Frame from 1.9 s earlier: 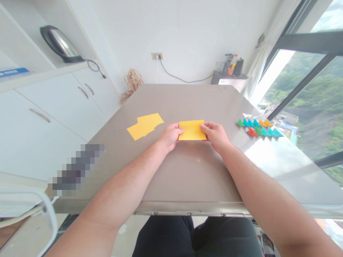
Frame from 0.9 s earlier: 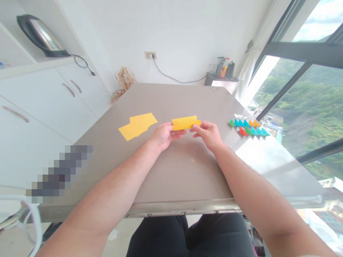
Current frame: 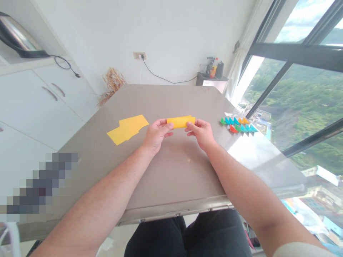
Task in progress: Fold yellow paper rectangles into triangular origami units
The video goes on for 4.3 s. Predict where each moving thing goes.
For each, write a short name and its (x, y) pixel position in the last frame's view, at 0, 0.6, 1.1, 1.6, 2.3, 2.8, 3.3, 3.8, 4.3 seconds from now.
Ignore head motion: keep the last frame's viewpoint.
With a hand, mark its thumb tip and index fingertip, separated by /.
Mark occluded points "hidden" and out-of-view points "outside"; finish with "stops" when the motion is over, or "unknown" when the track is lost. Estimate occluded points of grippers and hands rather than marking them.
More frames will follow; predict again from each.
yellow origami paper: (181, 122) (179, 123) (180, 124) (179, 125) (179, 126) (179, 126) (184, 141) (184, 139) (181, 134)
left hand: (174, 123)/(171, 122) (172, 123)/(169, 123) (172, 123)/(170, 124) (172, 124)/(169, 124) (171, 125)/(169, 123) (171, 124)/(169, 123) (177, 135)/(179, 133) (181, 130)/(179, 128) (178, 127)/(177, 131)
right hand: (186, 123)/(188, 126) (184, 125)/(186, 127) (184, 125)/(185, 127) (184, 127)/(185, 129) (184, 127)/(185, 129) (183, 128)/(185, 130) (180, 137)/(183, 139) (181, 133)/(185, 136) (181, 129)/(185, 134)

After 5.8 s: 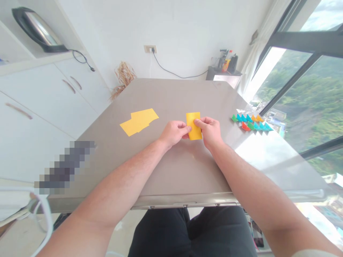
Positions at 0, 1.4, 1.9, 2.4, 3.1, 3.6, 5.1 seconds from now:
yellow origami paper: (194, 126) (189, 126) (189, 134) (187, 136) (190, 129) (187, 132) (188, 129)
left hand: (193, 128)/(191, 132) (184, 124)/(183, 128) (187, 129)/(186, 132) (186, 129)/(185, 132) (173, 115)/(173, 116) (184, 126)/(184, 130) (182, 125)/(185, 124)
right hand: (195, 121)/(199, 126) (193, 121)/(193, 115) (190, 128)/(191, 131) (189, 130)/(191, 133) (194, 125)/(195, 128) (188, 128)/(189, 132) (197, 121)/(197, 128)

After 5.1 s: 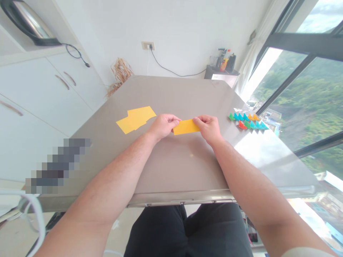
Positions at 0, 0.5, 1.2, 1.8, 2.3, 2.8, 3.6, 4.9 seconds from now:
yellow origami paper: (186, 127) (184, 131) (182, 130) (183, 132) (183, 132) (181, 133) stops
left hand: (180, 123)/(182, 122) (184, 125)/(181, 128) (181, 126)/(181, 128) (182, 125)/(182, 130) (182, 126)/(181, 131) (183, 125)/(182, 130) (184, 126)/(183, 130) (185, 129)/(181, 132)
right hand: (194, 119)/(195, 126) (191, 122)/(193, 129) (188, 125)/(184, 123) (188, 123)/(184, 126) (187, 123)/(184, 125) (185, 127)/(189, 128) (186, 129)/(189, 128) (184, 130)/(187, 132)

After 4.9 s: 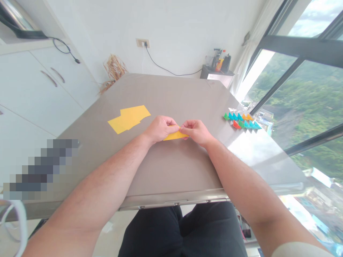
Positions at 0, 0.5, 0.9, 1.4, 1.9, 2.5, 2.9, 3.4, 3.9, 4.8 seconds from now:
yellow origami paper: (176, 136) (175, 134) (174, 135) (171, 130) (173, 132) (173, 135) (172, 131) (178, 137) (182, 129) (177, 122)
left hand: (179, 129)/(176, 131) (177, 129)/(174, 132) (177, 129)/(174, 132) (171, 124)/(169, 126) (177, 127)/(176, 128) (177, 128)/(175, 130) (174, 124)/(172, 127) (179, 129)/(176, 130) (179, 129)/(172, 132) (177, 121)/(178, 125)
right hand: (179, 130)/(182, 132) (176, 132)/(182, 135) (176, 133)/(182, 135) (178, 130)/(183, 133) (180, 129)/(182, 133) (180, 130)/(182, 135) (180, 126)/(183, 131) (182, 122)/(185, 126) (181, 126)/(185, 129) (182, 131)/(179, 129)

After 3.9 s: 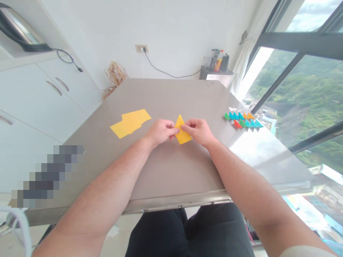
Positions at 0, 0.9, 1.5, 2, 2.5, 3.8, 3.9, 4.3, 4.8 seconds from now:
yellow origami paper: (182, 131) (178, 124) (177, 122) (180, 121) (180, 121) (177, 119) (176, 118) (180, 117) (181, 116)
left hand: (180, 131)/(173, 135) (178, 123)/(179, 127) (183, 127)/(181, 130) (186, 127)/(185, 130) (186, 127)/(184, 131) (181, 125)/(180, 127) stops
right hand: (181, 128)/(185, 131) (182, 133)/(180, 131) (181, 126)/(184, 128) (182, 124)/(188, 116) (184, 125)/(187, 115) (194, 117)/(198, 108) (198, 114)/(201, 107) (184, 126)/(184, 121) (179, 126)/(184, 126)

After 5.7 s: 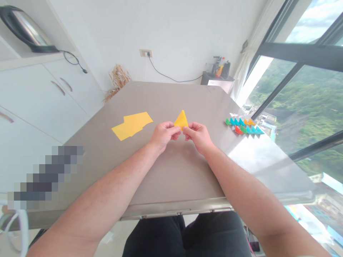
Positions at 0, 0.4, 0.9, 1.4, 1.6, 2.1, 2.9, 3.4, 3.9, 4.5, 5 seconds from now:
yellow origami paper: (182, 121) (182, 127) (182, 131) (182, 129) (182, 129) (182, 129) (182, 132) (182, 135) (180, 136) (181, 135) (180, 133)
left hand: (182, 128)/(178, 130) (182, 130)/(181, 128) (183, 131)/(179, 127) (181, 129)/(180, 124) (180, 129)/(180, 123) (180, 129)/(181, 123) (181, 132)/(179, 128) (182, 137)/(180, 132) (178, 136)/(178, 134) (180, 134)/(179, 131) (180, 131)/(179, 129)
right hand: (184, 130)/(186, 131) (185, 128)/(188, 130) (184, 132)/(187, 131) (186, 130)/(185, 124) (187, 130)/(184, 123) (186, 128)/(184, 125) (184, 133)/(184, 130) (185, 135)/(185, 134) (183, 137)/(181, 135) (184, 134)/(185, 133) (186, 133)/(186, 130)

